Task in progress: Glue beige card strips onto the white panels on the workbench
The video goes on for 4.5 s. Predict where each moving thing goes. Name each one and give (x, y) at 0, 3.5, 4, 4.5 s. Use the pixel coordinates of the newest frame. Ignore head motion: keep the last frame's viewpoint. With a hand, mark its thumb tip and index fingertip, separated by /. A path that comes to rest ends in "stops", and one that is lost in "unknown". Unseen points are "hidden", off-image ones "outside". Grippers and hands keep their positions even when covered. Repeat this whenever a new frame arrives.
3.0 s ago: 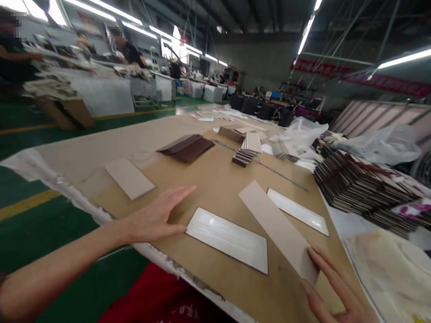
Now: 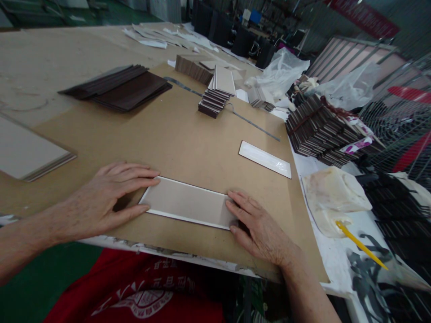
beige card strip: (190, 202) (224, 79) (222, 81) (223, 73)
left hand: (148, 204)/(161, 183) (221, 55)/(227, 79) (218, 55)/(228, 77) (224, 56)/(219, 47)
right hand: (235, 227)/(225, 204) (233, 73)/(227, 80) (239, 76)/(222, 78) (261, 87)/(251, 97)

